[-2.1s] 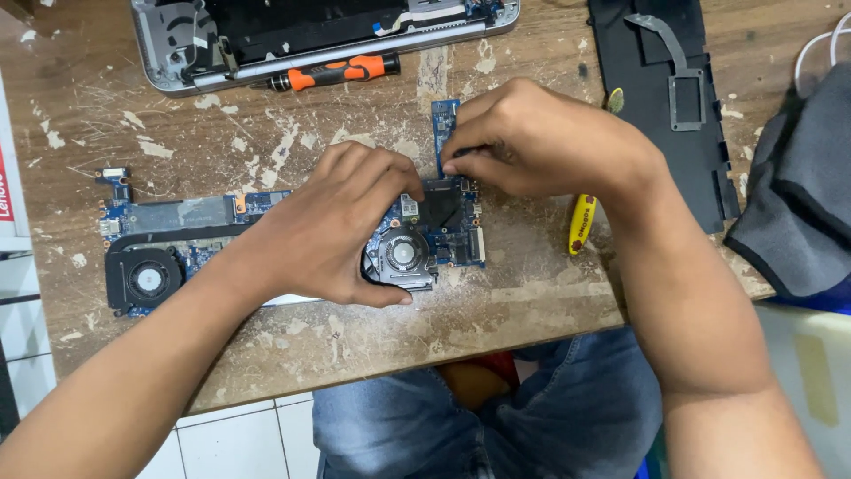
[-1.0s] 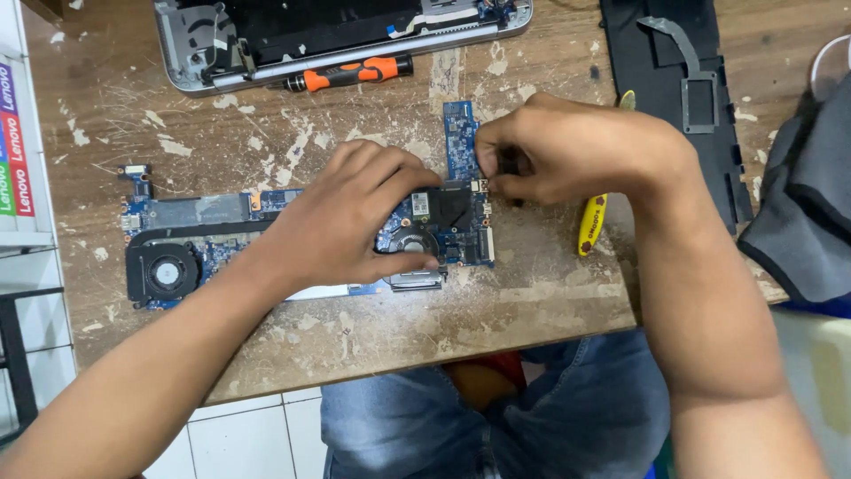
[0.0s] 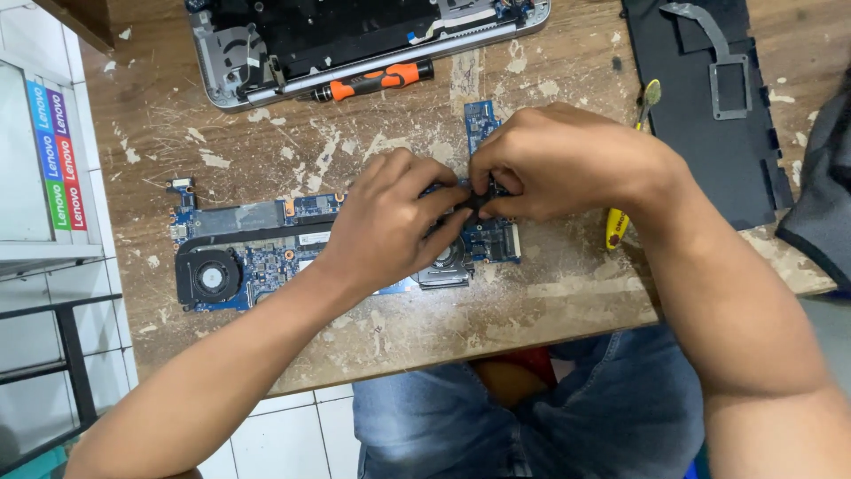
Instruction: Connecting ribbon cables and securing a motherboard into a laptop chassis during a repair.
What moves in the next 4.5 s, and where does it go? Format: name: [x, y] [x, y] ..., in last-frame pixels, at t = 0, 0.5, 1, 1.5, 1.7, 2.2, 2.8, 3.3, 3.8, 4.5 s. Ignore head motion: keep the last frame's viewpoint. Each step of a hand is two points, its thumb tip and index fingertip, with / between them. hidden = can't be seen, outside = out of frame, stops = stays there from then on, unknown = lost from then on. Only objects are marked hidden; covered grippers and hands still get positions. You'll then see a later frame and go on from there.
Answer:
right hand: [499, 205]/[493, 199] [496, 197]/[502, 206] [493, 196]/[508, 205] [500, 208]/[505, 200] [501, 207]/[503, 201] [501, 202]/[506, 200] [515, 188]/[517, 192] [514, 185]/[516, 195] [506, 191]/[511, 196] [505, 193]/[511, 197]

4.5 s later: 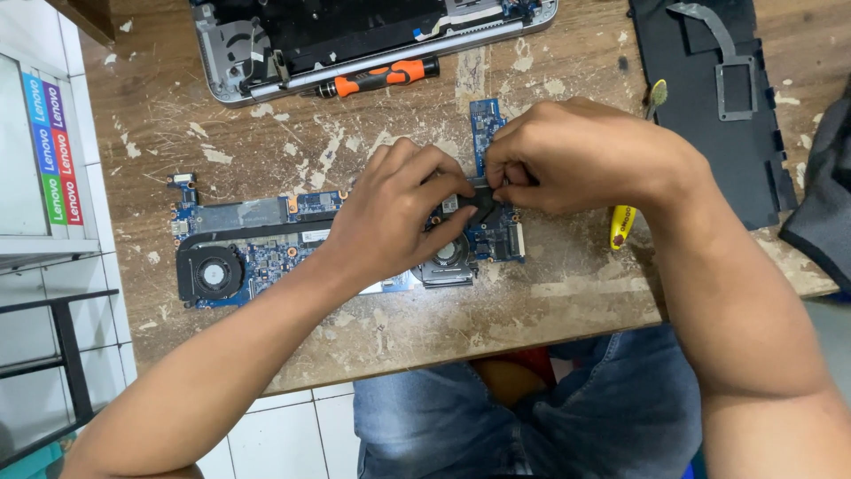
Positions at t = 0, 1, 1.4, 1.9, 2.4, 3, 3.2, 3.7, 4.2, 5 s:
right hand: [510, 191]/[515, 196] [512, 180]/[511, 198] [512, 181]/[510, 196] [510, 184]/[506, 196] [513, 182]/[510, 196] [503, 185]/[514, 198] [503, 189]/[502, 199] [501, 184]/[501, 199] [492, 190]/[498, 198] [500, 182]/[517, 186]

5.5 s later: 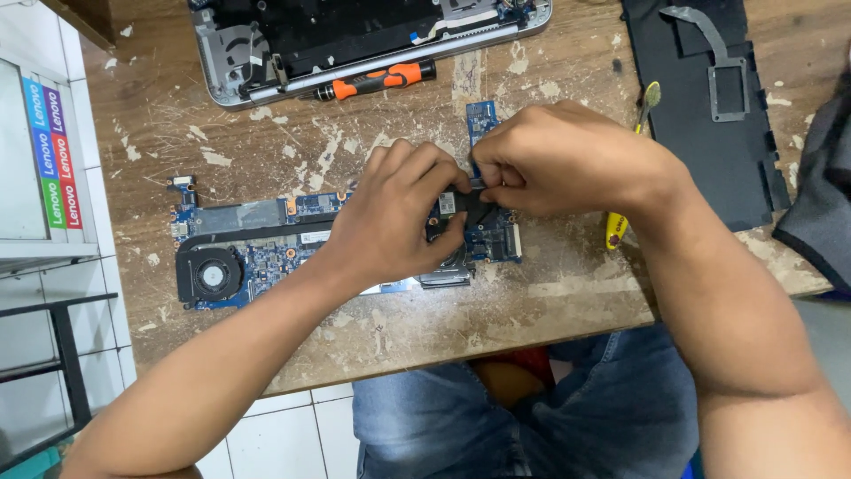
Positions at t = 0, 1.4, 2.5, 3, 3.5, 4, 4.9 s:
right hand: [506, 184]/[524, 184] [507, 177]/[526, 180] [507, 174]/[518, 188] [500, 182]/[517, 187] [494, 183]/[512, 185] [479, 190]/[498, 188] [503, 178]/[524, 177]

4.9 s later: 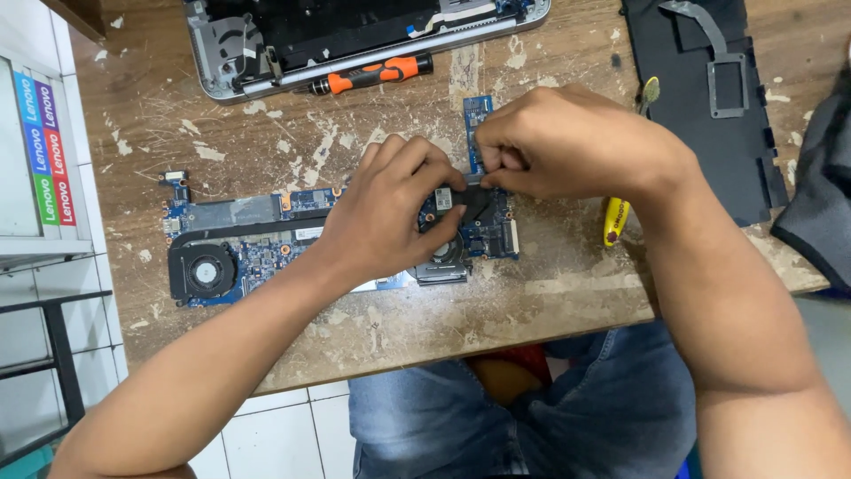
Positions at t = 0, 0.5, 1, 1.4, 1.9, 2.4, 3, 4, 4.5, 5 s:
right hand: [500, 174]/[522, 173] [498, 174]/[512, 179] [483, 182]/[501, 182] [478, 180]/[503, 180] [497, 173]/[512, 174] [501, 179]/[514, 181] [485, 183]/[495, 182] [484, 189]/[499, 190] [499, 189]/[507, 188] [489, 188]/[498, 192]

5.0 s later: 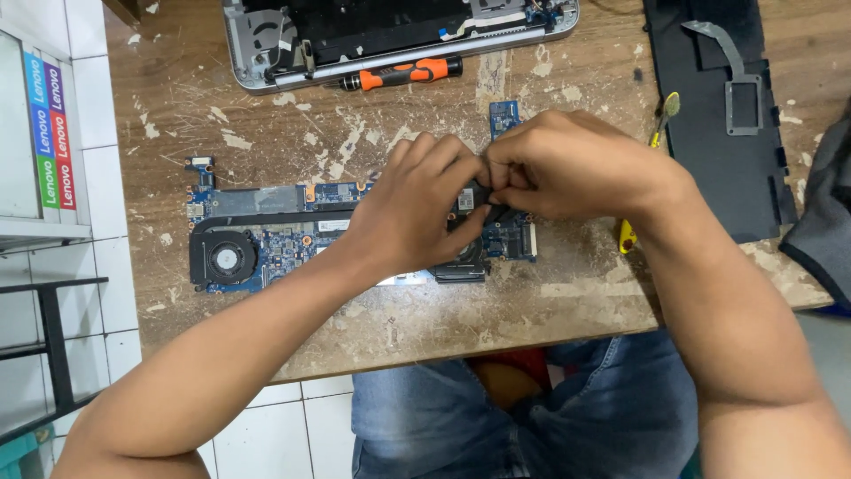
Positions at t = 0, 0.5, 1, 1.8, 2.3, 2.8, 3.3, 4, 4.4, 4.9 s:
small strip of black tape: [497, 185] [494, 184] [491, 183] [528, 162] [513, 161] [514, 174] [512, 177] [511, 173] [506, 191] [503, 191]
left hand: [484, 213]/[475, 187] [482, 216]/[471, 190] [477, 215]/[474, 187] [487, 218]/[494, 199] [490, 221]/[493, 194] [486, 224]/[476, 175] [485, 224]/[476, 178] [491, 239]/[474, 177] [497, 254]/[472, 175] [496, 254]/[472, 173]
right hand: [511, 190]/[521, 195] [505, 191]/[518, 191] [513, 194]/[531, 191] [554, 181]/[559, 163] [550, 166]/[500, 157] [499, 190]/[528, 186] [493, 195]/[520, 187] [486, 188]/[511, 179] [486, 219]/[510, 203] [482, 212]/[510, 200]

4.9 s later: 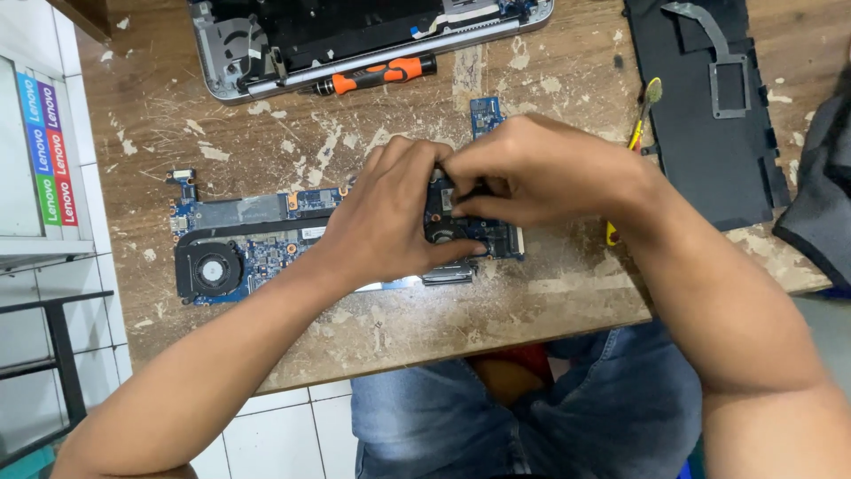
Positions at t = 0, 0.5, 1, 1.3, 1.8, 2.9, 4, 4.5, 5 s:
small strip of black tape: [479, 190] [488, 191] [502, 196] [491, 191] [505, 206] [503, 228] [498, 247] [509, 233] [510, 196]
left hand: [479, 254]/[449, 173] [448, 238]/[455, 173] [458, 272]/[468, 172] [464, 270]/[466, 170] [461, 268]/[450, 222] [461, 271]/[472, 182] [459, 261]/[445, 211] [466, 318]/[462, 204] [462, 271]/[441, 195]
right hand: [460, 212]/[485, 199] [479, 218]/[487, 209] [506, 215]/[504, 216] [484, 215]/[490, 212] [502, 236]/[508, 229] [499, 262]/[507, 250] [492, 281]/[511, 258] [507, 262]/[525, 240] [503, 223]/[536, 206]

